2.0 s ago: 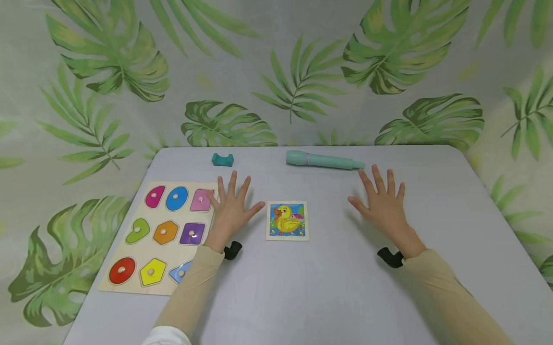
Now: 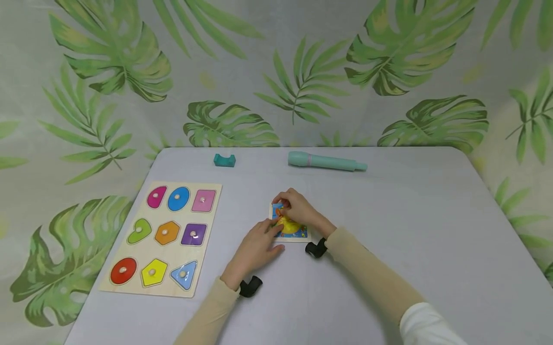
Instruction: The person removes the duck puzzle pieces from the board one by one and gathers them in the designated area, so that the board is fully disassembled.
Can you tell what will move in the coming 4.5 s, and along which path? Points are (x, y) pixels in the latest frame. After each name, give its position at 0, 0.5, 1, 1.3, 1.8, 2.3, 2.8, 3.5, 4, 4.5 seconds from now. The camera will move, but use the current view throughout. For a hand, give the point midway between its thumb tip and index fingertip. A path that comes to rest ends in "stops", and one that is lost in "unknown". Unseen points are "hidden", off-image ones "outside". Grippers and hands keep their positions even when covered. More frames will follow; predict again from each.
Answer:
blue puzzle piece with orange beak: (277, 207) (304, 198) (336, 204) stops
duck head puzzle piece: (289, 210) (289, 210) (289, 210) (289, 210) (289, 210) (291, 210) (290, 210) (291, 208) (344, 205) (347, 207)
right hand: (282, 207) (308, 193) (339, 199) (338, 200) (335, 200) (295, 208) (294, 211) (295, 203) (344, 198) (351, 202)

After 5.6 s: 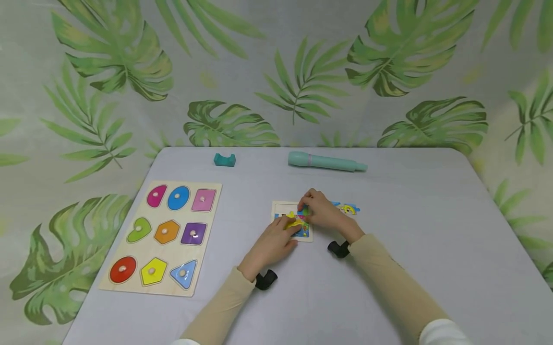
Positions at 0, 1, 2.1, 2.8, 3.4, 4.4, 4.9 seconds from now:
blue and green corner puzzle piece: (303, 211) (305, 206) (363, 209) stops
pink and yellow duck tail puzzle piece: (302, 220) (302, 220) (302, 220) (302, 220) (302, 219) (364, 223) (365, 225)
right hand: (305, 215) (307, 204) (367, 206) (314, 214) (307, 216) (367, 219) (354, 216)

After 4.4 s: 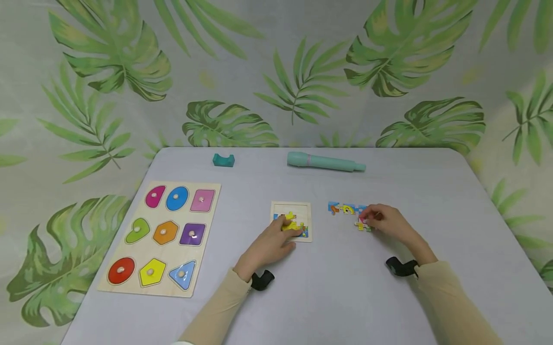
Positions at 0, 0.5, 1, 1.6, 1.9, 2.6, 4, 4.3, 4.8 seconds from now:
yellow duck body puzzle piece: (291, 221) (291, 221) (291, 221) (289, 221) (289, 220) (344, 222) (349, 224) stops
left hand: (302, 237) (300, 237) (293, 240) (294, 239) (294, 240) (294, 239) (285, 241) stops
right hand: (366, 219) (353, 216) (303, 217) (295, 215) (292, 214) (346, 213) (296, 216) (286, 217) (284, 215)

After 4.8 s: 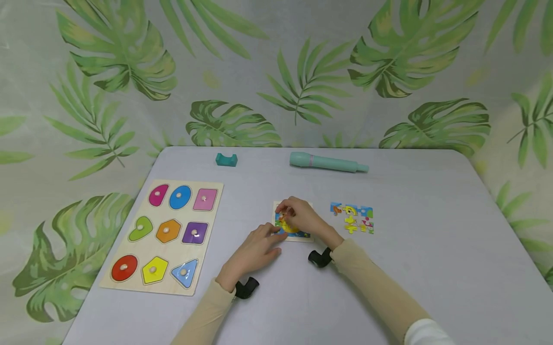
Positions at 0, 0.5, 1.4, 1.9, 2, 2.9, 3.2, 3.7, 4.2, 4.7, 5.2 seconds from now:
blue and yellow duck chest puzzle piece: (282, 217) (317, 219) (333, 221) hidden hidden hidden (334, 222) stops
blue water corner puzzle piece: (305, 234) (305, 234) (305, 234) (304, 232) (304, 231) (328, 233) (359, 239) (366, 241) stops
right hand: (286, 215) (320, 214) (334, 216) (309, 224) (308, 225) (332, 223) (362, 229) (369, 234) (337, 228) (301, 228) (298, 226)

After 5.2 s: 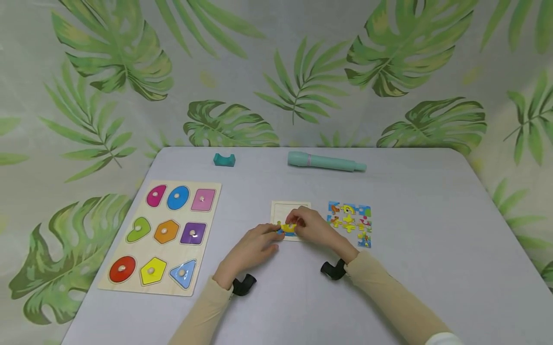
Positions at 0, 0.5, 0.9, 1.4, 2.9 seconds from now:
yellow and blue duck belly puzzle piece: (289, 230) (328, 231) (345, 237) (345, 238) hidden
blue corner puzzle piece with lily pad: (279, 230) (279, 230) (279, 230) (279, 230) (314, 233)
right hand: (296, 226) (334, 226) (350, 231) (343, 227) (318, 225)

